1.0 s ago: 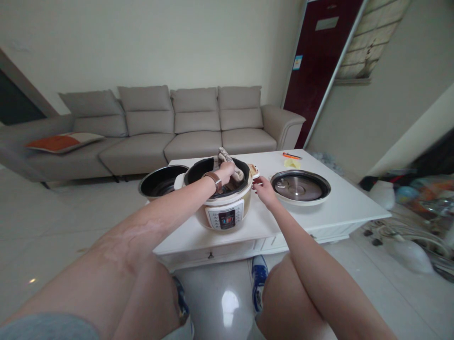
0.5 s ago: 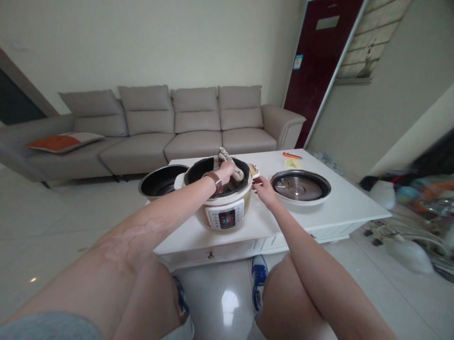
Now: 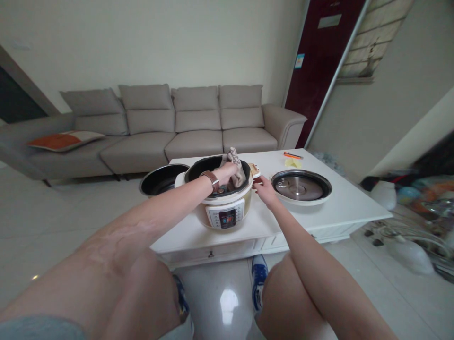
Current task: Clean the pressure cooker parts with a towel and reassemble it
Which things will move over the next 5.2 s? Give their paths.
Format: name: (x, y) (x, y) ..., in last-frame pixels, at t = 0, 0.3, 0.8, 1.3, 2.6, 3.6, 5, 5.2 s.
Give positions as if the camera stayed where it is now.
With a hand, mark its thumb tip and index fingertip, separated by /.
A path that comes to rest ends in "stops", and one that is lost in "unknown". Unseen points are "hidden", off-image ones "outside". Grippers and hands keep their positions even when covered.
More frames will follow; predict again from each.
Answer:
beige patterned towel: hidden (232, 178) (217, 163) (236, 173) (214, 181) (214, 186) (216, 159) (218, 164)

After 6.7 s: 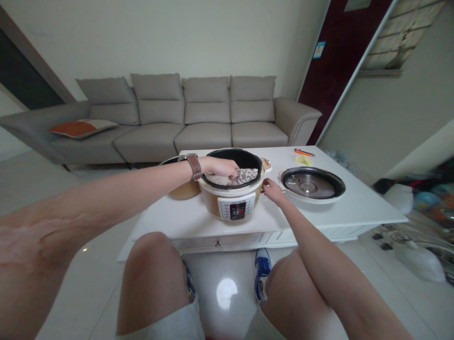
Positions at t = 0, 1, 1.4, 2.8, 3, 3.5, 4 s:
beige patterned towel: (234, 178) (226, 166) (241, 176) (235, 177) (234, 176) (220, 160) (250, 167)
left hand: (233, 182)/(238, 185) (229, 159)/(228, 158) (243, 183)/(243, 186) (233, 182)/(234, 184) (233, 182)/(234, 184) (223, 149)/(219, 148) (254, 164)/(255, 163)

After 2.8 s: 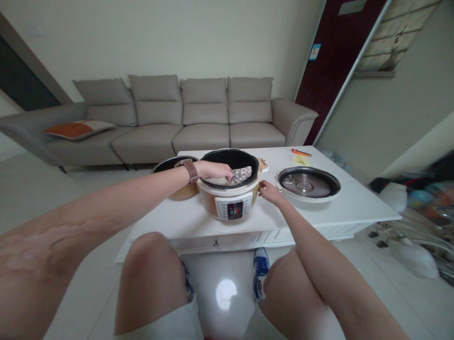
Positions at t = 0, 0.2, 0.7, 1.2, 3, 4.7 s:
beige patterned towel: (233, 177) (232, 176) (217, 160) (247, 167) hidden (232, 164)
left hand: (230, 182)/(231, 184) (230, 181)/(231, 184) (221, 149)/(216, 148) (252, 164)/(252, 163) unknown
right hand: (259, 189)/(257, 188) (259, 189)/(257, 188) (258, 190)/(257, 189) (258, 191)/(257, 190) (255, 195)/(255, 194) (255, 201)/(254, 198)

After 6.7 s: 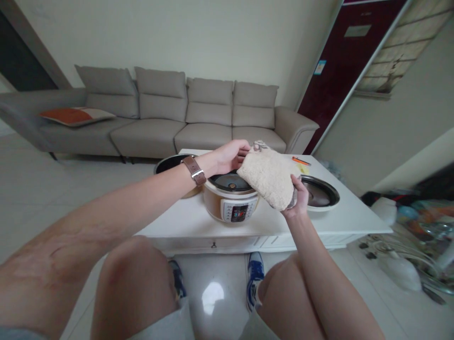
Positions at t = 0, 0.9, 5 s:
beige patterned towel: (270, 175) (226, 166) (243, 175)
right hand: (290, 177)/(284, 171) (226, 160)/(226, 164) (255, 178)/(246, 180)

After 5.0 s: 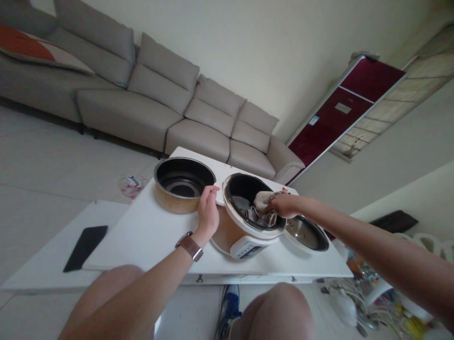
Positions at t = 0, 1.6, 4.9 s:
beige patterned towel: (263, 208) (305, 247) (278, 256)
gold inner pot with black lining: (184, 184) (184, 184) (170, 177)
left hand: (212, 191)/(218, 192) (214, 192)/(218, 192) (154, 194)/(151, 184)
right hand: (276, 215)/(266, 214) (312, 242)/(304, 239) (218, 297)/(212, 290)

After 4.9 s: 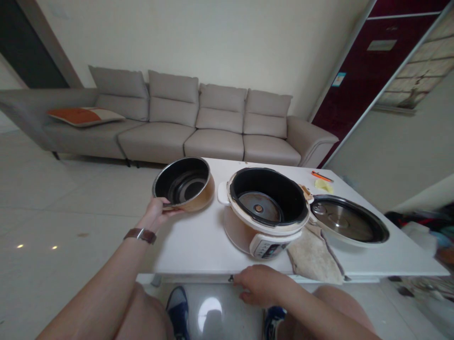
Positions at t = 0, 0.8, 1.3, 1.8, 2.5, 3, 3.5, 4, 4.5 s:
gold inner pot with black lining: (185, 186) (168, 160) (217, 119) (247, 148) (287, 187) (279, 187) (279, 187) (298, 206) (298, 206)
left hand: (171, 204)/(168, 196) (166, 190)/(161, 176) (194, 169)/(194, 144) unknown
right hand: (244, 299)/(238, 291) (243, 301)/(237, 291) (241, 299)/(232, 285) (244, 305)/(232, 286) (250, 321)/(237, 299) (254, 323)/(241, 301) (253, 330)/(241, 309) (251, 335)/(239, 313) (277, 298)/(264, 288)

